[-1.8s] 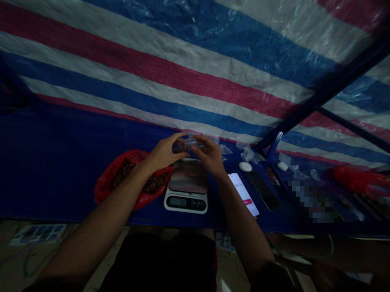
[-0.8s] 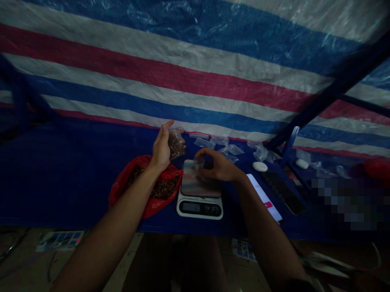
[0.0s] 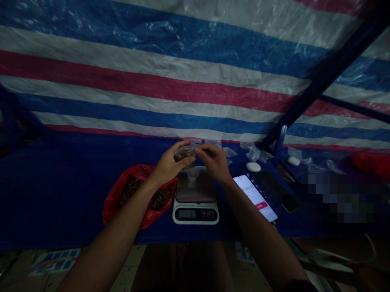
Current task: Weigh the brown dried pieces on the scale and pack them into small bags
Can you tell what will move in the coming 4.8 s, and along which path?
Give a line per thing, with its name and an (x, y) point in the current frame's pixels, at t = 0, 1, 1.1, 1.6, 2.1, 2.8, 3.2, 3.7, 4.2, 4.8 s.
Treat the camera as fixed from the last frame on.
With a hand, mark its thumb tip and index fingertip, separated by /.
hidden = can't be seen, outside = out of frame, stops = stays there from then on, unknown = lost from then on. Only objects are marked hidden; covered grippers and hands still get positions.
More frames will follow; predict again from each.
small clear zip bag of brown pieces: (186, 152) (189, 155) (189, 155) (189, 157) (190, 159) (190, 158) (189, 156) (181, 161) (172, 166) (172, 166)
red plastic bag of brown dried pieces: (138, 195) (138, 195) (138, 195) (138, 195) (138, 195) (138, 195) (138, 195) (138, 195) (139, 198) (142, 184)
left hand: (195, 155)/(194, 141) (185, 147)/(183, 147) (186, 147)/(183, 148) (187, 150)/(187, 150) (189, 153)/(189, 153) (189, 150)/(189, 150) (187, 150)/(186, 150) (175, 146)/(173, 143) (119, 188)/(116, 181) (120, 174)/(126, 173)
right hand: (194, 149)/(194, 152) (196, 148)/(196, 151) (195, 149)/(195, 151) (192, 151)/(193, 154) (191, 154)/(193, 158) (193, 152)/(193, 155) (193, 152)/(192, 156) (195, 151)/(192, 152) (170, 185)/(168, 180) (175, 157)/(168, 152)

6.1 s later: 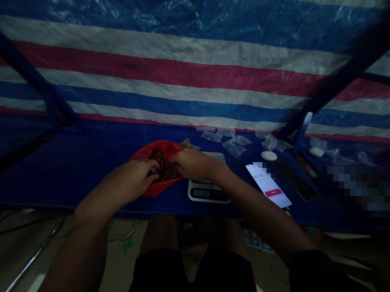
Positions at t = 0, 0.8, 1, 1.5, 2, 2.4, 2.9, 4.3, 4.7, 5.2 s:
right hand: (179, 165)/(177, 171) (171, 161)/(168, 165) (171, 161)/(168, 164) (174, 157)/(168, 161) (175, 159)/(169, 164) (179, 155)/(171, 158) (211, 158)/(204, 160) (212, 127)/(210, 133) (214, 129)/(211, 136) (212, 131)/(211, 136)

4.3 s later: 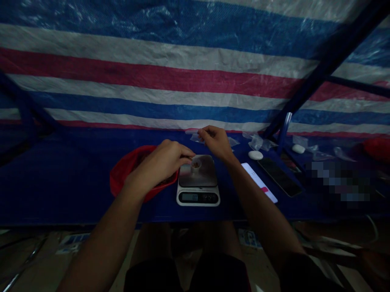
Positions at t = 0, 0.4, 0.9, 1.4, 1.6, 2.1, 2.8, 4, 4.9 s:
left hand: (192, 161)/(200, 163) (196, 163)/(202, 168) (199, 164)/(205, 163) (200, 162)/(203, 165) (172, 162)/(178, 162) (157, 173)/(161, 172) (158, 168)/(160, 169) (199, 163)/(204, 162) (199, 165)/(205, 160)
right hand: (197, 131)/(197, 136) (201, 132)/(199, 139) (199, 135)/(198, 140) (198, 136)/(198, 141) (199, 136)/(199, 141) (196, 140)/(196, 144) (195, 140)/(195, 145) (195, 140)/(196, 145) (206, 170)/(204, 170)

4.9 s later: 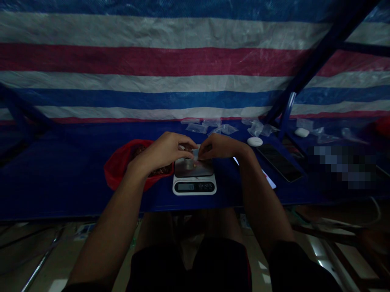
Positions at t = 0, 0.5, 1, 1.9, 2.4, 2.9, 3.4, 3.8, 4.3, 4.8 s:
red plastic bag of brown dried pieces: (136, 164) (136, 164) (136, 164) (136, 164) (136, 164) (136, 164) (136, 164) (136, 164) (145, 152) (129, 163)
left hand: (193, 155)/(199, 149) (190, 151)/(196, 150) (181, 147)/(185, 146) (183, 147)/(185, 150) (188, 149)/(192, 152) (185, 148)/(192, 146) (184, 144)/(190, 144) (164, 149)/(166, 153) (149, 158)/(149, 162) (162, 170)/(165, 167)
right hand: (201, 159)/(199, 160) (197, 153)/(195, 153) (196, 156)/(194, 156) (194, 153)/(190, 154) (193, 143)/(190, 146) (193, 143)/(192, 146) (195, 138)/(193, 142) (201, 132)/(196, 133) (211, 130)/(208, 125) (203, 130)/(203, 127)

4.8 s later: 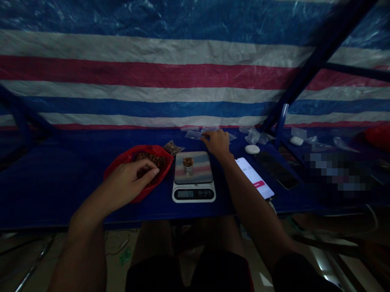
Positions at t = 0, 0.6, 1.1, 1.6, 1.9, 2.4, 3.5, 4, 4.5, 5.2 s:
small clear plastic cup: (188, 165) (188, 165) (188, 165) (188, 164) (188, 160) (189, 153) (186, 144) (185, 141) (192, 148) (189, 163)
small clear zip bag: (194, 135) (182, 126) (168, 135) (171, 154) (174, 156) (176, 153) (176, 147) (175, 147) (169, 138) (183, 137)
left hand: (163, 177)/(166, 174) (188, 146)/(191, 118) (185, 146)/(182, 127) (179, 169)/(183, 149) (183, 170)/(185, 152) (187, 165)/(186, 144) (190, 156)/(184, 137) (190, 155)/(184, 136) (181, 138)/(175, 128) (188, 137)/(189, 133)
right hand: (202, 137)/(202, 135) (191, 134)/(191, 134) (189, 139)/(189, 136) (191, 171)/(187, 161) (190, 166)/(188, 157) (187, 161)/(185, 153) (183, 152)/(180, 137) (183, 150)/(180, 134) (190, 155)/(186, 143) (190, 138)/(193, 144)

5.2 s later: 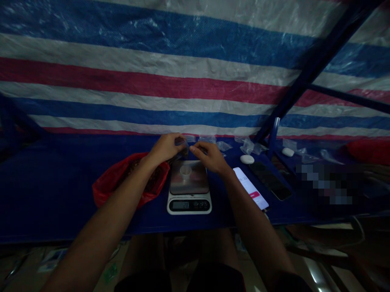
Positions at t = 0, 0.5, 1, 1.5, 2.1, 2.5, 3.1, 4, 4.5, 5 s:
small clear zip bag: (181, 146) (174, 153) (174, 153) (174, 153) (174, 153) (174, 153) (174, 153) (174, 153) (174, 153) hidden
left hand: (186, 146)/(187, 142) (171, 145)/(171, 137) (150, 175)/(155, 167) (145, 172)/(150, 175) (187, 162)/(193, 164) (188, 167)/(194, 165) (189, 172)/(197, 168) (154, 180)/(158, 171) (151, 173)/(156, 175) (184, 165)/(192, 169)

